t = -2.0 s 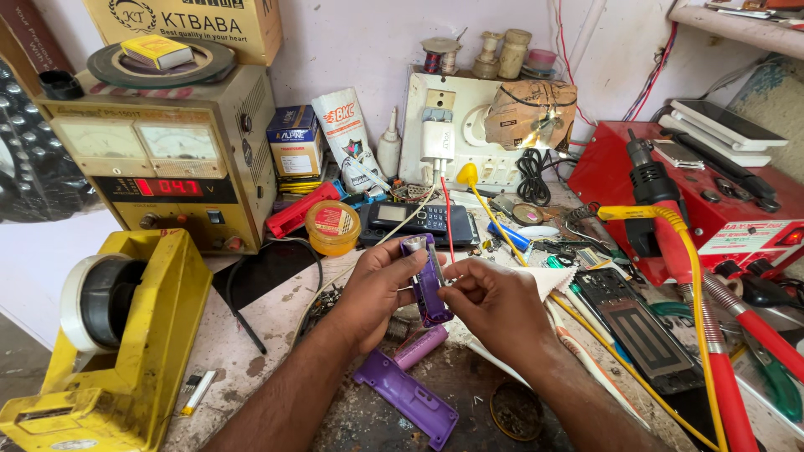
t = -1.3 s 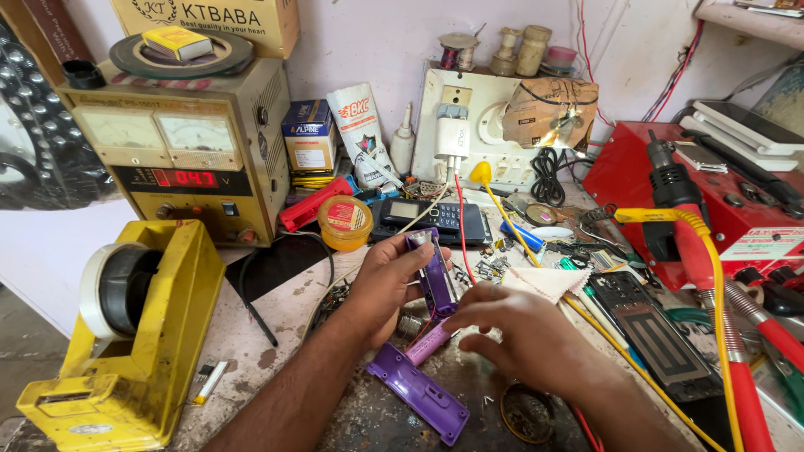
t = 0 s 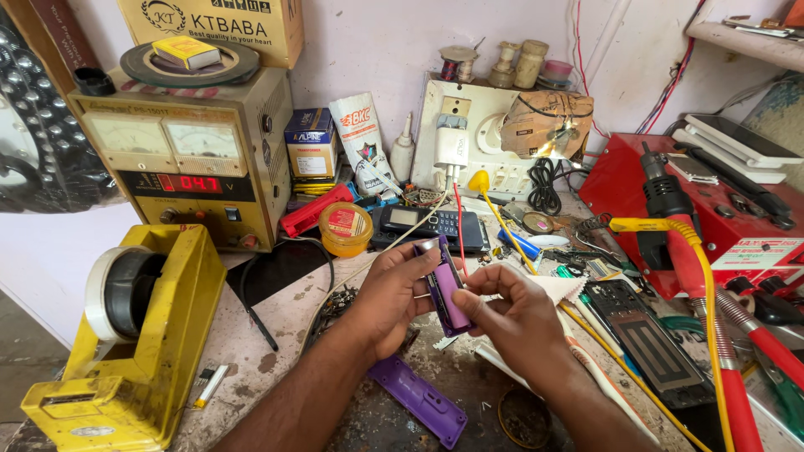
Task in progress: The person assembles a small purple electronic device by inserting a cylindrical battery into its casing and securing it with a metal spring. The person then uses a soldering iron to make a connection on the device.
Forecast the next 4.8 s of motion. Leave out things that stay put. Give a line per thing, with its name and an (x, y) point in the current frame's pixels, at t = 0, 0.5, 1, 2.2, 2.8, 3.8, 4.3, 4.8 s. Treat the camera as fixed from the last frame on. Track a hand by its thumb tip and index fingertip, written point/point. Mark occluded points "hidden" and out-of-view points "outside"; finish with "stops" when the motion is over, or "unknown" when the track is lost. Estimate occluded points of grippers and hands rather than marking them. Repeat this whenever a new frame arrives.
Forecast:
purple torch casing with reflector: (440, 286) (430, 286) (438, 280) (433, 279) (467, 304) (454, 290) (454, 291) (463, 308)
pink cylindrical battery: (452, 296) (440, 290) (444, 288) (437, 289) (473, 318) (459, 303) (460, 304) (466, 320)
translucent white plastic strip: (500, 362) (500, 362) (500, 362) (521, 343) (489, 289) (474, 282) (473, 290) (484, 301)
left hand: (434, 250)/(443, 253) (430, 242)/(434, 253) (455, 273)/(447, 248) (445, 264)/(444, 247) (486, 300)/(481, 263) (470, 283)/(456, 240) (469, 284)/(457, 241) (478, 301)/(472, 257)
right hand: (457, 295)/(461, 288) (463, 313)/(460, 287) (466, 313)/(458, 286) (487, 306)/(487, 297) (492, 275)/(497, 259) (480, 290)/(481, 271) (480, 288)/(474, 276) (483, 315)/(476, 263)

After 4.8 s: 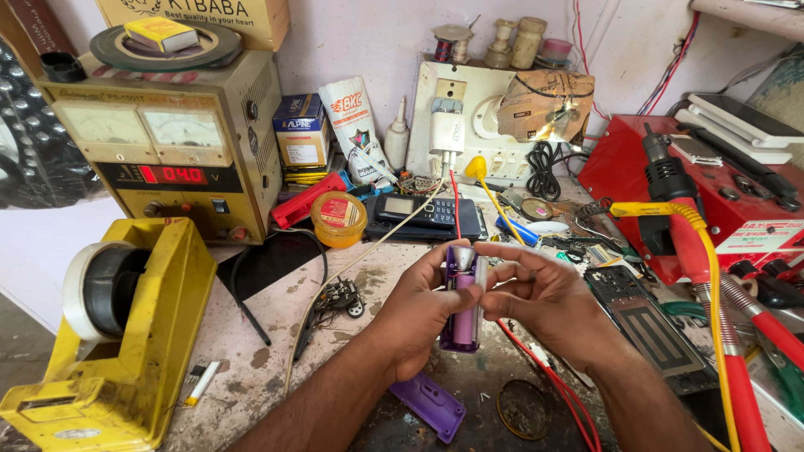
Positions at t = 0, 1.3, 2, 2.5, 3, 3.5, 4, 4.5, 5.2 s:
purple torch casing with reflector: (461, 298) (442, 282) (441, 275) (440, 273) (435, 272) (439, 278) (435, 276) (437, 278) (438, 282)
pink cylindrical battery: (464, 310) (449, 296) (447, 289) (446, 288) (443, 285) (445, 290) stops
translucent white plastic strip: (481, 291) (486, 290) (491, 285) (484, 291) (480, 289) (482, 279) (458, 265) stops
left hand: (476, 291)/(469, 246) (463, 277)/(449, 236) (461, 267)/(442, 221) (460, 268)/(438, 219) (454, 265)/(428, 221) (462, 266)/(447, 233) (455, 268)/(442, 240) (457, 269)/(444, 242) (458, 273)/(444, 250)
right hand: (481, 305)/(473, 252) (492, 283)/(489, 254) (494, 271)/(491, 252) (489, 279)/(479, 258) (467, 305)/(465, 267) (465, 297)/(485, 236) (462, 293)/(462, 269) stops

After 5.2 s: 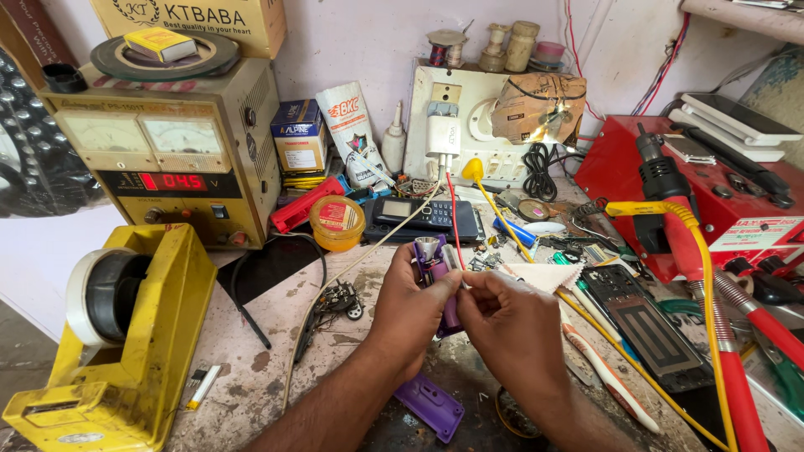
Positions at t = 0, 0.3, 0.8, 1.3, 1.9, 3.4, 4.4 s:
purple torch casing with reflector: (436, 284) (434, 285) (432, 285) (435, 290) (440, 287) (467, 293) (465, 291)
pink cylindrical battery: (446, 296) (444, 297) (442, 300) (444, 303) (445, 301) (473, 303) (473, 299)
translucent white plastic strip: (454, 269) (452, 269) (454, 275) (455, 286) (458, 284) hidden hidden
left hand: (455, 274)/(441, 251) (454, 276)/(440, 253) (451, 270)/(441, 254) (456, 273)/(441, 256) (459, 270)/(449, 258) (493, 306)/(457, 253) (491, 304)/(473, 271)
right hand: (460, 292)/(458, 274) (459, 296)/(460, 279) (460, 307)/(457, 275) (461, 312)/(462, 292) (460, 311)/(466, 292) (487, 276)/(471, 255) (479, 283)/(482, 262)

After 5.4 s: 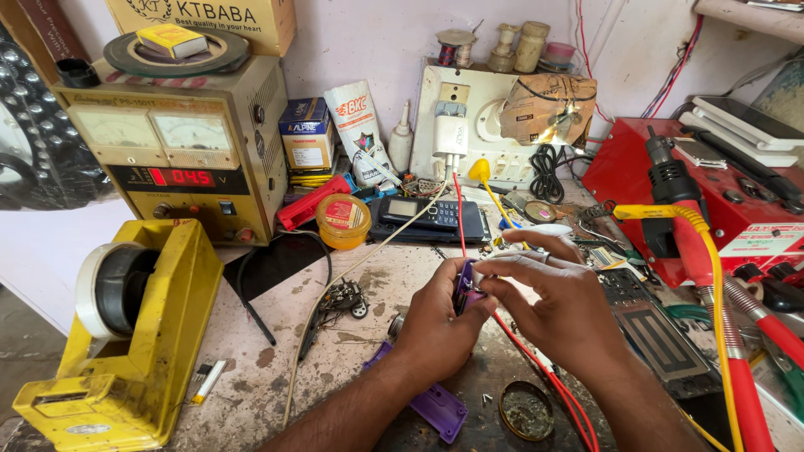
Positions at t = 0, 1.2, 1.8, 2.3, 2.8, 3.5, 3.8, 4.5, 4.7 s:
purple torch casing with reflector: (467, 289) (466, 286) (466, 286) (447, 297) (380, 262) (359, 249) (346, 243) (417, 292) (411, 287)
pink cylindrical battery: (474, 299) (470, 296) (457, 305) (446, 313) (378, 275) (359, 260) (347, 255) (414, 306) (409, 301)
translucent white plastic strip: hidden hidden hidden (460, 308) (390, 277) (372, 261) (361, 253) (427, 308) (421, 303)
white cleaning cloth: (549, 284) (549, 284) (549, 284) (549, 284) (549, 284) (522, 289) (537, 291) (532, 292) (549, 264)
left hand: (491, 303)/(477, 271) (490, 298)/(476, 264) (487, 292)/(482, 269) (468, 283)/(465, 265) (400, 244)/(399, 233) (376, 230)/(374, 220) (362, 220)/(366, 212) (442, 277)/(441, 268) (435, 270)/(434, 264)
right hand: (488, 287)/(483, 269) (488, 287)/(464, 255) (474, 293)/(472, 260) (553, 246)/(546, 229) (537, 303)/(539, 300) (541, 277)/(543, 263) (417, 387)/(423, 345) (529, 299)/(539, 274) (565, 264)/(571, 262)

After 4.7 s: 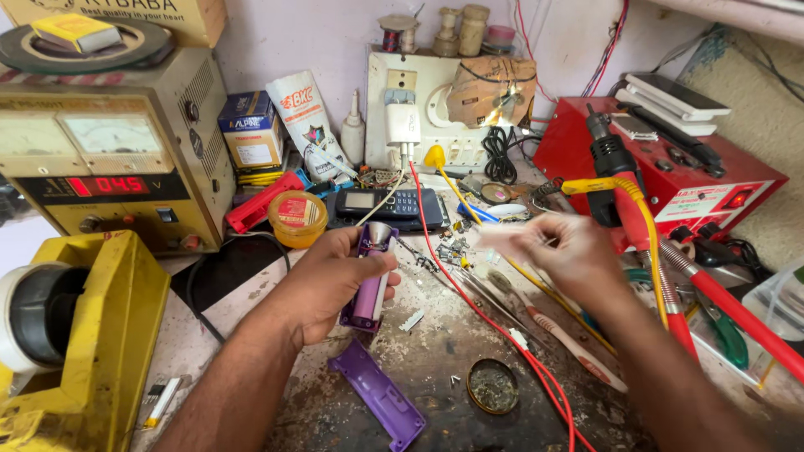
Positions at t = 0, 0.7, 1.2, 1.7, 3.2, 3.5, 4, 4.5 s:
purple torch casing with reflector: (369, 276) (364, 271) (374, 282) (384, 287) (380, 284) (376, 282) (381, 284) (370, 277)
pink cylindrical battery: (368, 290) (361, 285) (372, 294) (382, 301) (377, 298) (374, 295) (379, 297) (369, 291)
translucent white plastic strip: (381, 291) (375, 285) (385, 296) (395, 304) (391, 300) (387, 297) (391, 298) (382, 293)
white cleaning cloth: (502, 240) (606, 284) stops
left hand: (392, 256)/(391, 251) (385, 253)/(385, 244) (397, 263)/(396, 254) (408, 270)/(406, 263) (404, 265)/(403, 256) (400, 264)/(399, 256) (404, 263)/(401, 256) (392, 256)/(389, 250)
right hand: (518, 238)/(524, 236) (511, 286)/(512, 274) (489, 264)/(499, 258) (474, 262)/(471, 273) (519, 229)/(467, 252) (497, 243)/(466, 241) (443, 303)/(446, 301) (434, 235)/(413, 177)

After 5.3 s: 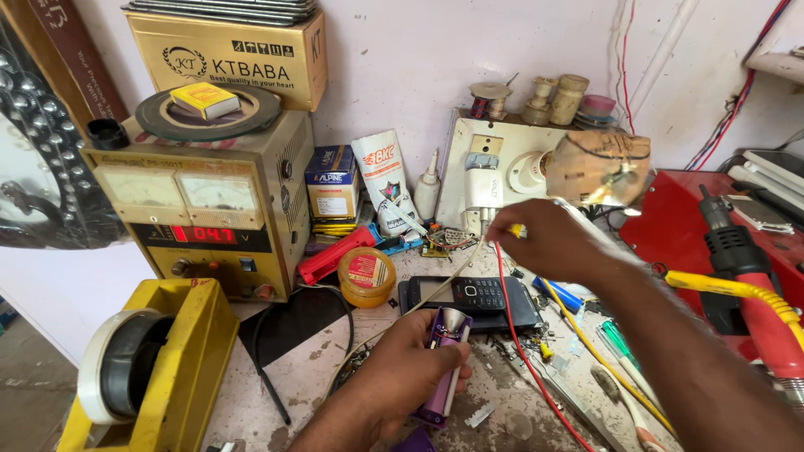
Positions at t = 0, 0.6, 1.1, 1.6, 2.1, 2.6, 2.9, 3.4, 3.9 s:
purple torch casing with reflector: (443, 365) (430, 354) (425, 352) (430, 357) (432, 361) (431, 357) (427, 351) stops
pink cylindrical battery: (441, 383) (427, 372) (422, 370) (427, 374) (429, 376) (427, 374) (425, 367) stops
translucent white plastic strip: (452, 385) (441, 373) (436, 371) (440, 376) (442, 378) (440, 375) (437, 369) stops
left hand: (467, 348)/(462, 339) (451, 334)/(445, 320) (448, 333)/(443, 317) (452, 338)/(447, 325) (455, 340)/(450, 327) (453, 338)/(449, 323) (448, 332)/(446, 321) stops
right hand: (506, 245)/(490, 236) (443, 245)/(429, 242) (424, 257)/(421, 232) (419, 269)/(417, 240) (423, 253)/(415, 224) (411, 236)/(423, 221) (408, 228)/(420, 225) (417, 229)/(428, 225) (405, 236)/(428, 237)

